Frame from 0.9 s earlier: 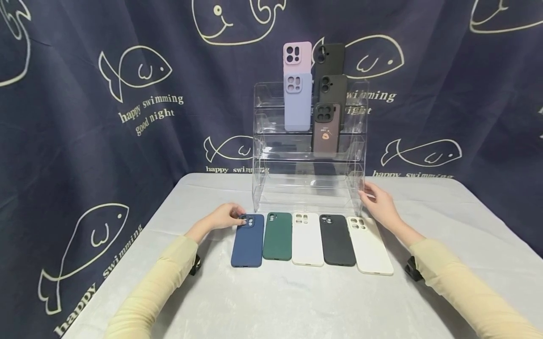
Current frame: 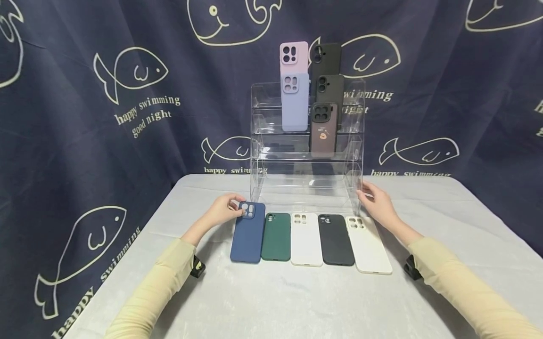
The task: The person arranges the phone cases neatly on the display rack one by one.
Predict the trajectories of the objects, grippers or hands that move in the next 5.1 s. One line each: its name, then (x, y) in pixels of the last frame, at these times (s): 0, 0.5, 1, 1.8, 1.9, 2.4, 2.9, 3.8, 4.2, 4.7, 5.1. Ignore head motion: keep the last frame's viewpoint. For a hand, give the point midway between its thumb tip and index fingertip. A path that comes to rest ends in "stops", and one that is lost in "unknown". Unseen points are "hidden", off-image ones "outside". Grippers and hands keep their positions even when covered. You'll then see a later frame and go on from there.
navy blue phone case: (248, 233) (249, 223) (254, 212) (267, 184) (268, 179) (273, 161) (279, 142) (286, 120) (290, 126) stops
left hand: (249, 207) (248, 197) (253, 186) (264, 158) (265, 155) (269, 137) (273, 117) (280, 96) (285, 102) (286, 110) (284, 119)

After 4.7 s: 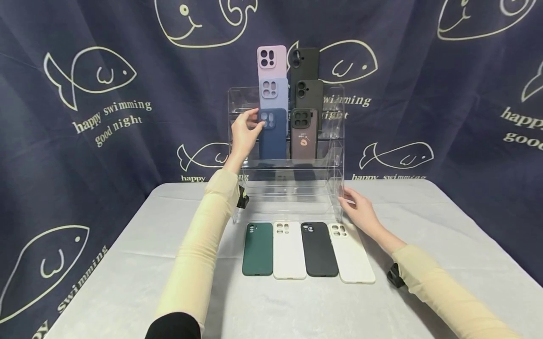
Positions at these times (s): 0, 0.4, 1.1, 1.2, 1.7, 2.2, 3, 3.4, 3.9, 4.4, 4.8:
dark green phone case: (258, 249) (258, 249) (258, 249) (258, 249) (258, 249) (258, 249) (258, 249) (258, 249) (258, 247) (256, 257) (256, 261)
left hand: (265, 115) (264, 124) (260, 141) (259, 144) (257, 169) (254, 194) (246, 211) (251, 218) (256, 228) (255, 230) (254, 237)

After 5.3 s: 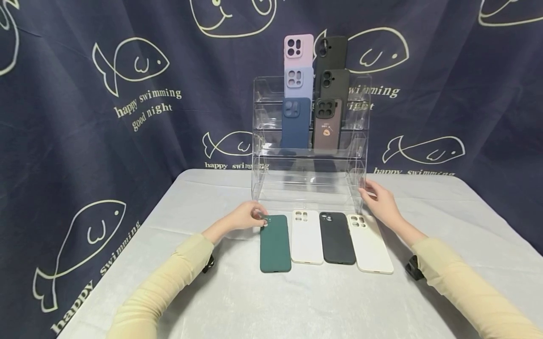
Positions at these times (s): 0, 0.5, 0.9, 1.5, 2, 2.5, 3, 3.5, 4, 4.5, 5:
dark green phone case: (276, 243) (275, 236) (276, 240) (275, 235) (274, 230) (274, 217) (278, 203) (286, 182) (298, 169) (308, 156) (316, 149)
left hand: (271, 221) (275, 212) (277, 216) (275, 210) (273, 202) (271, 193) (274, 179) (283, 160) (294, 146) (303, 132) (311, 126)

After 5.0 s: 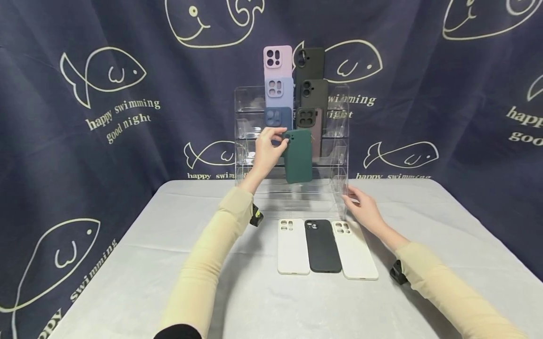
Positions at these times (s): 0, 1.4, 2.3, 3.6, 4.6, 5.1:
dark green phone case: (298, 156) (310, 163) stops
left hand: (292, 134) (302, 145) (297, 173) (279, 205) (287, 225) (288, 229)

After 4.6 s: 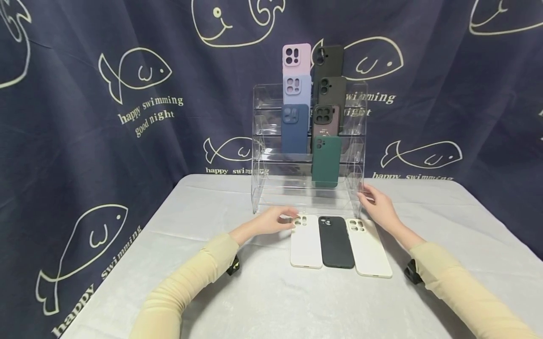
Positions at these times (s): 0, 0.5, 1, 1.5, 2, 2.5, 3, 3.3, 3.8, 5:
white phone case: (306, 241) (300, 245) (298, 248) (298, 257) (297, 258) (296, 258) (297, 242) (295, 235) (292, 223) (290, 168)
left hand: (302, 221) (302, 224) (301, 221) (300, 233) (298, 235) (296, 234) (296, 216) (295, 208) (290, 196) (284, 145)

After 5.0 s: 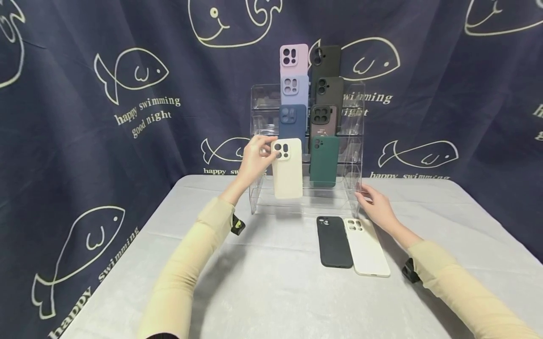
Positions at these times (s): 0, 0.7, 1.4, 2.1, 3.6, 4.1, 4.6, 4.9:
white phone case: (288, 169) (288, 153) (290, 160) stops
left hand: (282, 145) (284, 131) (286, 138) (279, 149) (253, 184) (258, 186) stops
right hand: (364, 188) (364, 189) (363, 189) (363, 189) (366, 224) (368, 231) (374, 222) (380, 210)

